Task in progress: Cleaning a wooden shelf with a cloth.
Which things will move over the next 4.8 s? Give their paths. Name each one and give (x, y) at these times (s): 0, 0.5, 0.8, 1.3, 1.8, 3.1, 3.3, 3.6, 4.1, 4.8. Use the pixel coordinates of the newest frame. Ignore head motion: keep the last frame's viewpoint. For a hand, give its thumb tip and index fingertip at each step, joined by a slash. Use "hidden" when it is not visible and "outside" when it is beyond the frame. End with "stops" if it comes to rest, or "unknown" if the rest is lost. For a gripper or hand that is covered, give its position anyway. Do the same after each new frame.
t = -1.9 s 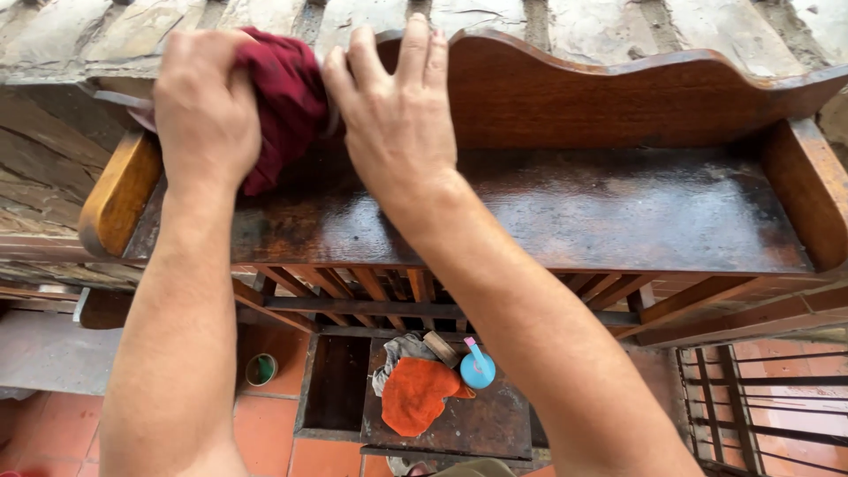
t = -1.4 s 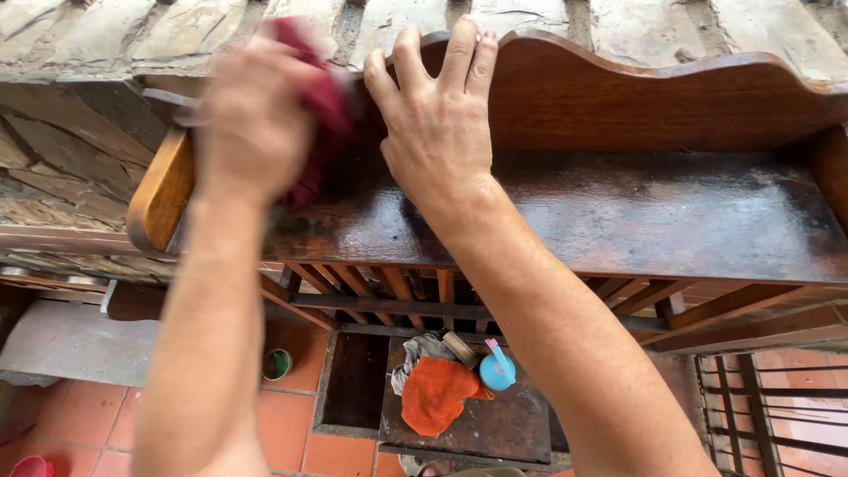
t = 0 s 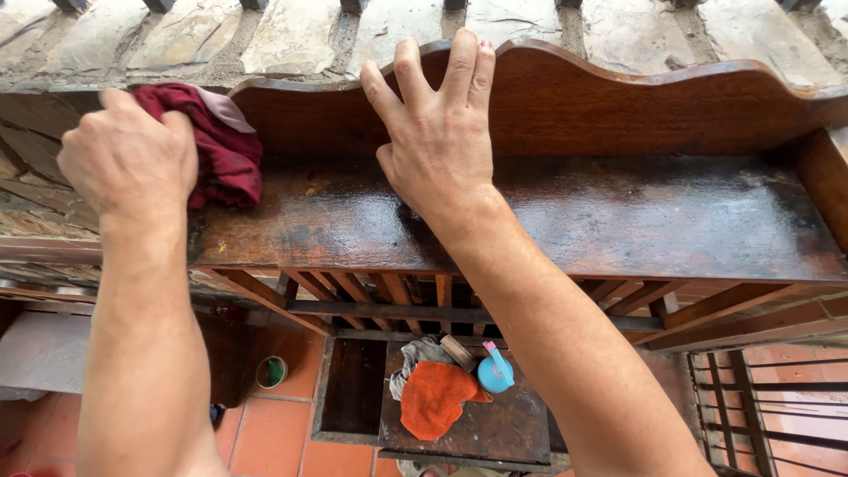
maroon cloth: (212, 143) (297, 137) (242, 205) (270, 244) (304, 234) (423, 206) (375, 223) (427, 205) (415, 202) (394, 245)
left hand: (150, 113)/(127, 125) (328, 155)/(295, 125) (240, 171)/(214, 178) (292, 212)/(284, 200) (360, 217)/(351, 213) (516, 211)/(503, 199) (422, 248)/(414, 231) (533, 210)/(515, 198) (495, 197)/(484, 184) (444, 273)/(435, 255)
right hand: (402, 138)/(366, 63) (403, 134)/(369, 63) (451, 139)/(408, 68) (576, 107)/(566, 83) (588, 105)/(578, 75) (570, 104)/(576, 69) (577, 110)/(579, 82) (579, 104)/(582, 67) (591, 103)/(585, 71) (581, 109)/(572, 75)

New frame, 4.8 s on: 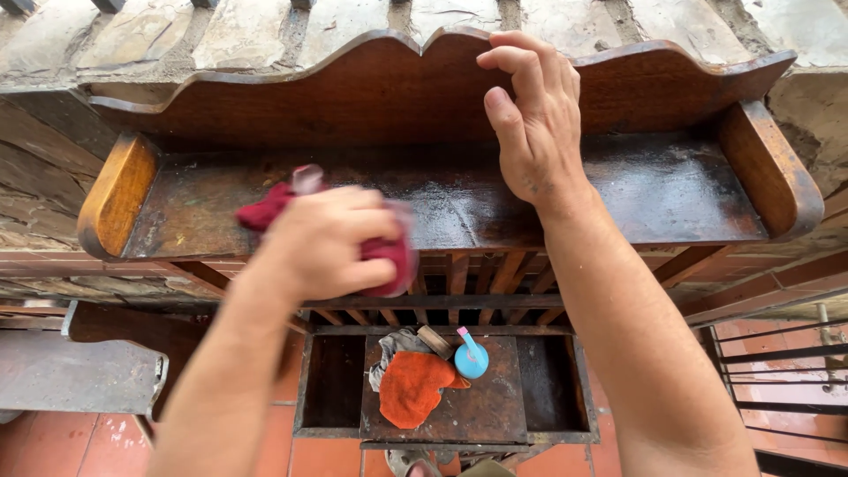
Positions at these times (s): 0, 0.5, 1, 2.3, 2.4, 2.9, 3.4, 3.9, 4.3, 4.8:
maroon cloth: (338, 232) (299, 224) (354, 227) (391, 130) (370, 149) (416, 428) (423, 385) (431, 363) (448, 326) (448, 326)
grey patterned cloth: (394, 351) (394, 351) (394, 351) (394, 351) (394, 351) (394, 351) (401, 349) (404, 348) (383, 362) (407, 336)
left hand: (388, 257)/(380, 240) (357, 223)/(347, 215) (424, 227)/(411, 214) (349, 141)/(317, 99) (325, 176)/(291, 143) (373, 376)/(377, 360) (385, 343)/(385, 341) (399, 364)/(400, 355) (342, 341)/(348, 321) (373, 401)/(361, 336)
right hand: (497, 90)/(490, 58) (492, 101)/(477, 61) (504, 95)/(487, 55) (459, 109)/(453, 81) (430, 192)/(446, 154) (413, 404)/(418, 359) (425, 421)/(406, 371) (430, 418)/(415, 391) (406, 427)/(400, 386) (397, 365)/(399, 338)

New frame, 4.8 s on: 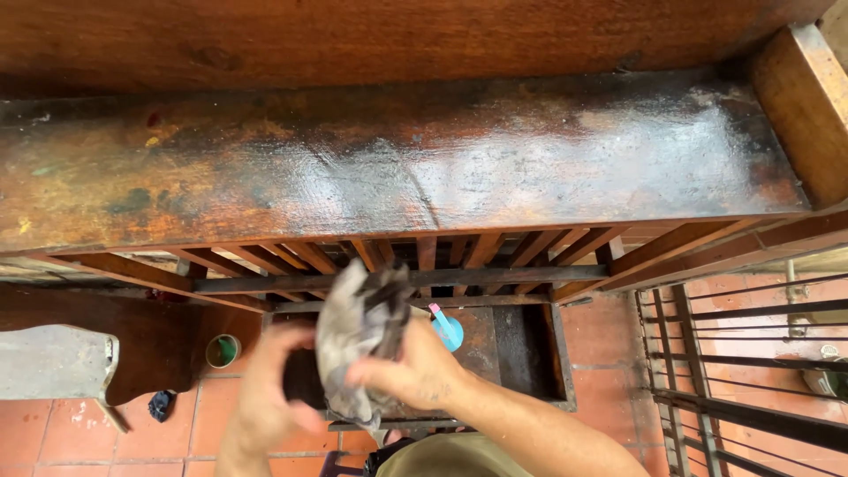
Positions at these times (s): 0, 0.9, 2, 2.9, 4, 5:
grey patterned cloth: (362, 338) (270, 391) (290, 381) (61, 123) (30, 115) (50, 137)
left hand: (324, 418)/(309, 335) (252, 421)/(242, 351) (311, 381)/(296, 329) (186, 164)/(109, 74) (222, 113)/(178, 85) (242, 130)/(217, 75)
right hand: (349, 380)/(353, 338) (338, 409)/(325, 343) (339, 380)/(325, 328) (272, 73)/outside (252, 55)/outside (267, 39)/outside

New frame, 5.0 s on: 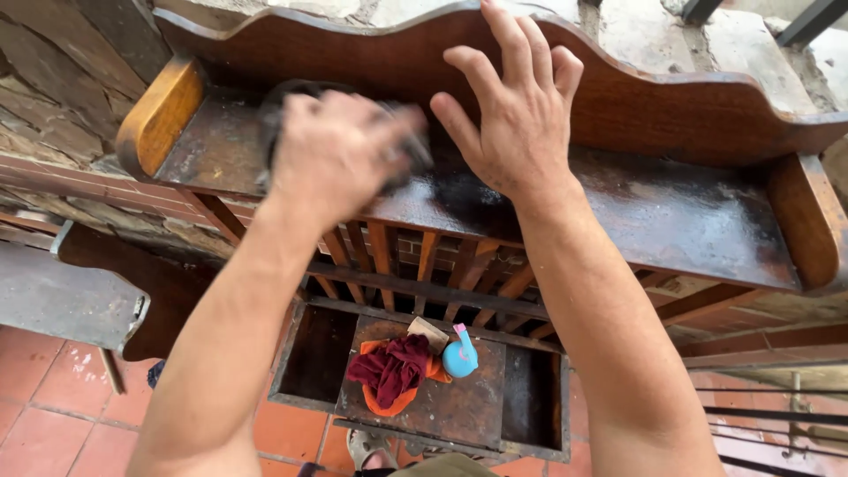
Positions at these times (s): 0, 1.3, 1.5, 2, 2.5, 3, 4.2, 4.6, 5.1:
grey patterned cloth: (344, 143) (336, 145) (362, 175) (387, 181) (433, 184) (404, 181) (422, 162) (430, 158) (454, 167)
left hand: (392, 153)/(388, 113) (401, 150)/(386, 108) (403, 202)/(406, 169) (449, 207)/(444, 169) (457, 205)/(462, 177) (432, 192)/(443, 172) (497, 190)/(468, 166) (516, 179)/(492, 154) (535, 185)/(523, 164)
right hand: (440, 100)/(458, 60) (449, 93)/(465, 44) (454, 98)/(464, 50) (450, 100)/(468, 54) (468, 105)/(474, 72) (477, 105)/(470, 71) (575, 98)/(569, 53) (602, 96)/(574, 61) (613, 97)/(578, 65)

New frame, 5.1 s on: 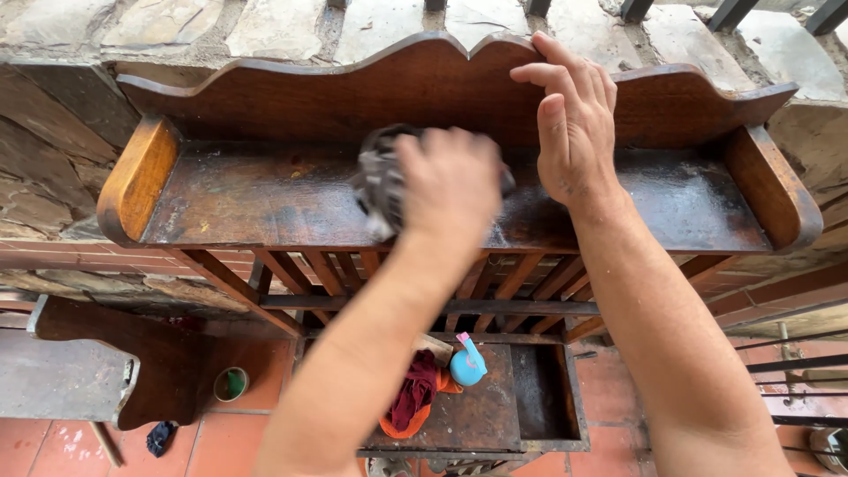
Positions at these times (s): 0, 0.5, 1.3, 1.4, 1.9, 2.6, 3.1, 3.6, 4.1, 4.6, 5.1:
grey patterned cloth: (421, 183) (466, 186) (419, 190) (414, 177) (434, 174) (528, 176) (549, 178) (564, 180) (598, 187) (607, 186) (606, 184)
left hand: (501, 188)/(486, 170) (545, 197)/(514, 172) (480, 220)/(478, 202) (489, 186)/(478, 170) (514, 188)/(501, 172) (607, 189)/(590, 164) (617, 176)/(610, 164) (645, 201)/(624, 183) (672, 200)/(669, 189) (684, 205)/(683, 191) (679, 202)/(681, 187)
right hand: (554, 99)/(519, 73) (566, 107)/(520, 74) (565, 122)/(542, 50) (577, 124)/(559, 51) (600, 128)/(560, 67) (666, 104)/(628, 63) (698, 106)/(642, 72) (684, 123)/(663, 71) (805, 120)/(698, 78) outside/(749, 92) outside/(784, 100)

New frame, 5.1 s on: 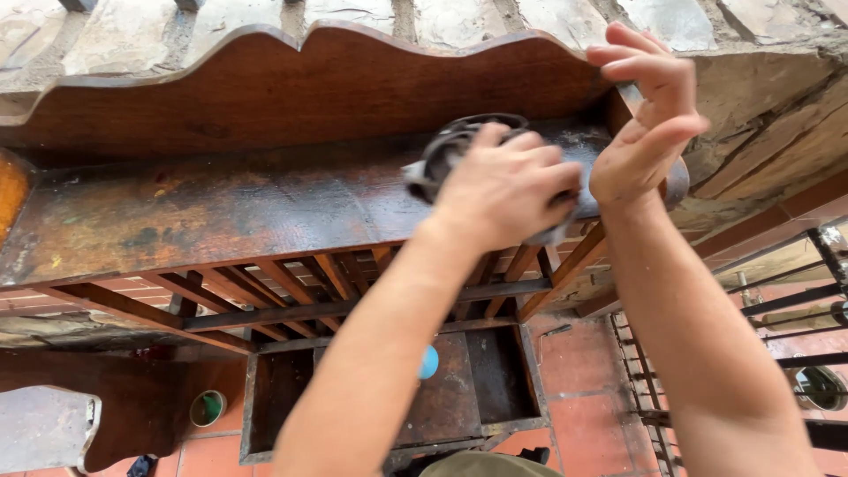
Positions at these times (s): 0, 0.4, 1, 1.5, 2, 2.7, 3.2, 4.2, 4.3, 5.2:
grey patterned cloth: (488, 172) (503, 160) (513, 156) (528, 156) (486, 169) (287, 185) (200, 200) (64, 224) (35, 212) (69, 238)
left hand: (556, 182)/(558, 167) (574, 146)/(559, 134) (581, 191)/(585, 173) (595, 193)/(599, 184) (568, 240)/(559, 231) (358, 195)/(338, 143) (285, 211)/(270, 187) (150, 240)/(144, 215) (138, 206)/(114, 182) (111, 232)/(73, 195)
right hand: (707, 139)/(616, 70) (685, 104)/(597, 51) (726, 124)/(605, 61) outside/(735, 86) (614, 64)/(599, 74) (356, 104)/(364, 57) (283, 113)/(336, 21) (153, 192)/(125, 154) (187, 181)/(145, 153) (211, 157)/(188, 141)

